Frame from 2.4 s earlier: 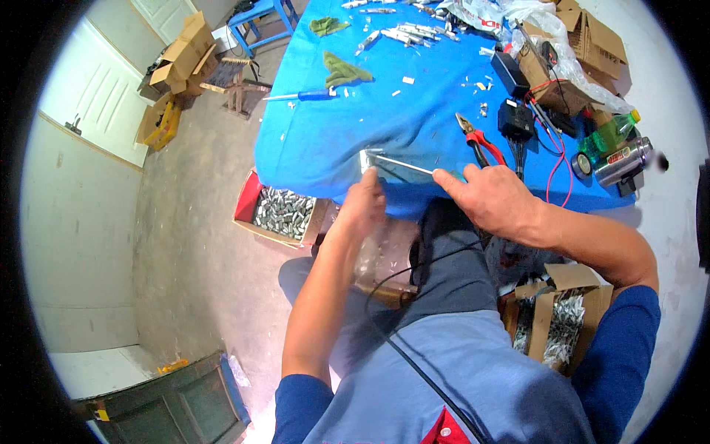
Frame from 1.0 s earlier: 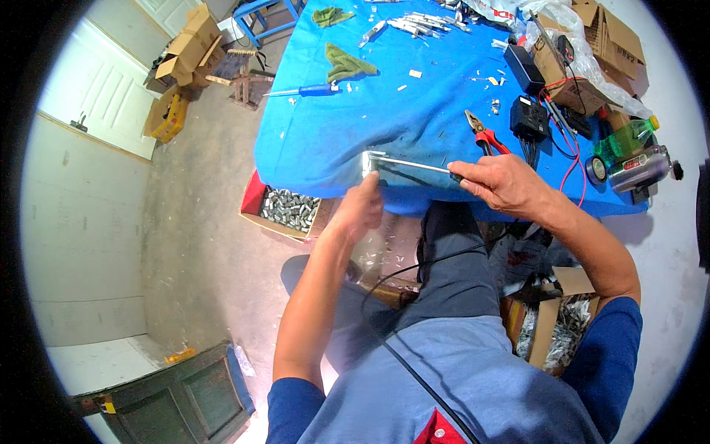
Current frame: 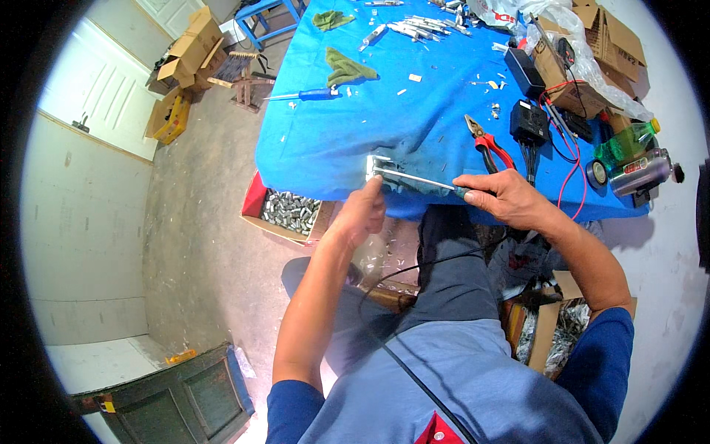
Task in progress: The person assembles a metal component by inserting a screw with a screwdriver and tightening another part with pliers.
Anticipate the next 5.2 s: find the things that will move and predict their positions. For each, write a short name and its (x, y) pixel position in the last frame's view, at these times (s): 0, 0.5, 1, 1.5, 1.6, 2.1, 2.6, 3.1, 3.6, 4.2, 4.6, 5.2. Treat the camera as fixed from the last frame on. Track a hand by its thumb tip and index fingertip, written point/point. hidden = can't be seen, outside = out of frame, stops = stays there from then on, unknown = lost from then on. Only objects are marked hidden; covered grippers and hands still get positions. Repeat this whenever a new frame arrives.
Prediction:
teal-handled screwdriver: (448, 186) (446, 188) (439, 198) (450, 188) (448, 188) (443, 179) (436, 166) (438, 167) (462, 167) (432, 124) stops
silver and white metal component: (372, 169) (371, 169) (368, 169) (369, 172) (369, 173) (367, 173) (365, 173) (360, 176) (352, 183) (382, 246) (402, 276) (418, 300)
left hand: (377, 175)/(367, 202) (377, 174)/(371, 201) (374, 170)/(371, 198) (374, 178)/(370, 204) (373, 178)/(370, 204) (372, 180)/(366, 206) (368, 180)/(365, 204) (370, 182)/(356, 207) (363, 189)/(365, 207) (397, 251)/(399, 262) (397, 282)/(411, 299) (416, 300)/(427, 306)
right hand: (468, 198)/(458, 184) (475, 207)/(458, 178) (468, 223)/(449, 200) (477, 203)/(463, 184) (475, 203)/(461, 183) (471, 196)/(457, 178) (468, 186)/(449, 169) (464, 167)/(449, 167) (489, 185)/(481, 158) (386, 229)/(386, 221) (408, 273)/(397, 262) (422, 299)/(419, 284)

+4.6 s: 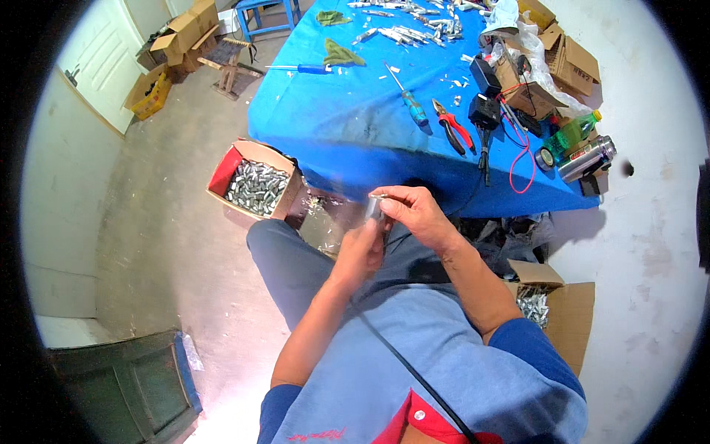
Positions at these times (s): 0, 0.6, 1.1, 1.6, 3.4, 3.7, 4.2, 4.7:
silver and white metal component: (374, 213) (387, 239) (388, 257) (375, 250) (390, 242) (390, 247) (388, 252) (391, 246)
left hand: (369, 218)/(380, 242) (387, 236)/(394, 253) (384, 238)/(389, 247) (354, 229)/(366, 241) (396, 247)/(400, 262) (397, 257)/(400, 269) (390, 264)/(385, 275) (388, 255)/(381, 275)
right hand: (381, 204)/(370, 200) (393, 232)/(389, 222) (390, 241)/(383, 224) (403, 236)/(402, 220) (409, 237)/(410, 229) (405, 246)/(404, 237) (403, 264)/(397, 262) (406, 254)/(411, 245)

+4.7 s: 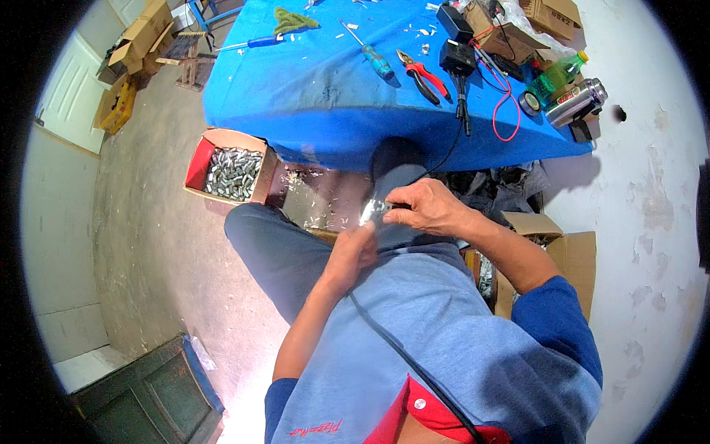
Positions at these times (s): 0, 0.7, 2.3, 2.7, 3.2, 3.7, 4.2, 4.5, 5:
silver and white metal component: (371, 213) (358, 205) (393, 229) (390, 240) (381, 225) (388, 222) (387, 225) (374, 210) (354, 179)
left hand: (369, 223)/(364, 245) (357, 209)/(361, 234) (401, 237)/(392, 244) (397, 247)/(388, 245) (383, 233)/(375, 228) (385, 231)/(377, 225) (390, 234)/(378, 234) (376, 214)/(365, 214) (353, 181)/(345, 189)
right hand: (388, 220)/(392, 209) (415, 205)/(409, 206) (402, 214)/(400, 211) (407, 241)/(409, 233) (397, 227)/(393, 217) (405, 224)/(405, 211) (400, 228)/(411, 213) (387, 216)/(402, 207) (357, 184)/(374, 190)

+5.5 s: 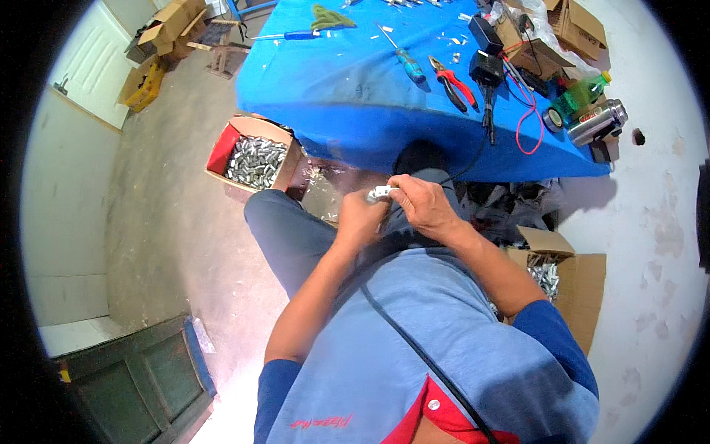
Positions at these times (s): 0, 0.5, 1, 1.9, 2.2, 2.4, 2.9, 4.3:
silver and white metal component: (378, 194) (386, 194) (386, 205) (409, 214) (406, 220) (403, 221) (409, 221) (418, 226)
left hand: (384, 198)/(381, 203) (392, 200)/(396, 208) (396, 205)/(397, 218) (418, 236)/(415, 243) (411, 246)/(413, 246) (416, 245)/(418, 246) (420, 241)/(415, 243) (426, 240)/(420, 250)
right hand: (393, 192)/(392, 185) (398, 194)/(401, 194) (403, 201)/(396, 200) (399, 233)/(418, 205) (399, 238)/(412, 221) (397, 237)/(408, 224) (412, 234)/(404, 218) (423, 230)/(410, 226)

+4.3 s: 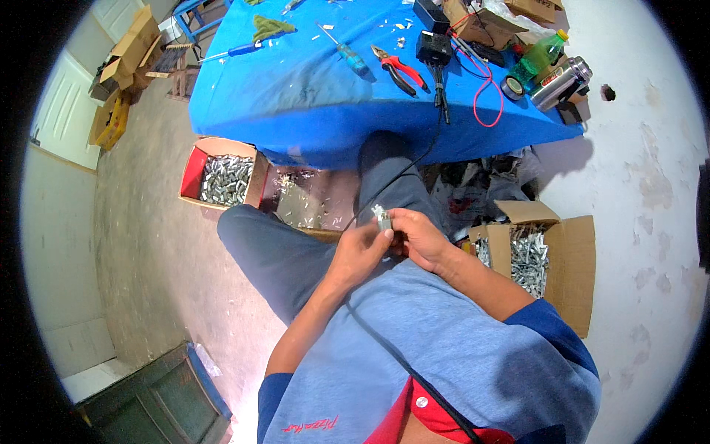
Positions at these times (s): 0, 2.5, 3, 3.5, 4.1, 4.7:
left hand: (391, 232)/(388, 243) (335, 216)/(341, 228) (336, 215)/(341, 226) (336, 217)/(340, 229) (327, 225)/(329, 236) (326, 233)/(331, 240)

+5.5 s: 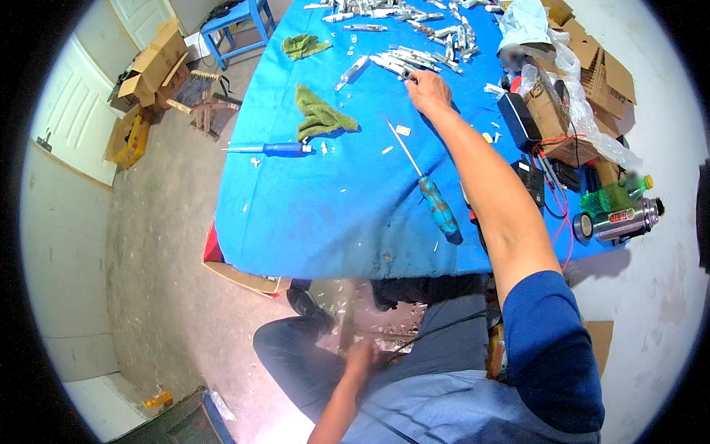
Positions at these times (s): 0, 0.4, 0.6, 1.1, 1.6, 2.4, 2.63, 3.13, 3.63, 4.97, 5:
teal-handled screwdriver: (425, 182) (425, 182) (425, 182) (425, 182) (425, 182) (425, 182) (425, 182) (429, 174) (414, 227) (454, 266) (454, 265)
silver and white metal component: (390, 67) (402, 71) (416, 79) (406, 318) (416, 348) (405, 297) (382, 257) (372, 240) (373, 248) stops
left hand: (371, 340)/(374, 346) (371, 336)/(373, 342) (371, 334)/(371, 339) (337, 314)/(358, 332) (377, 338)/(395, 355) (369, 292)/(385, 317) (350, 260)/(370, 283) (345, 250)/(369, 270) (356, 263)/(372, 277) (358, 258)/(365, 281) (359, 258)/(365, 280)
right hand: (409, 82)/(410, 79) (423, 74)/(423, 79) (443, 89)/(438, 93) (443, 278)/(440, 278) (444, 309)/(441, 309) (424, 244)/(416, 250) (404, 215)/(399, 208) (431, 204)/(438, 182) (436, 243)/(427, 220) (483, 281)/(470, 265) (482, 282)/(469, 265)

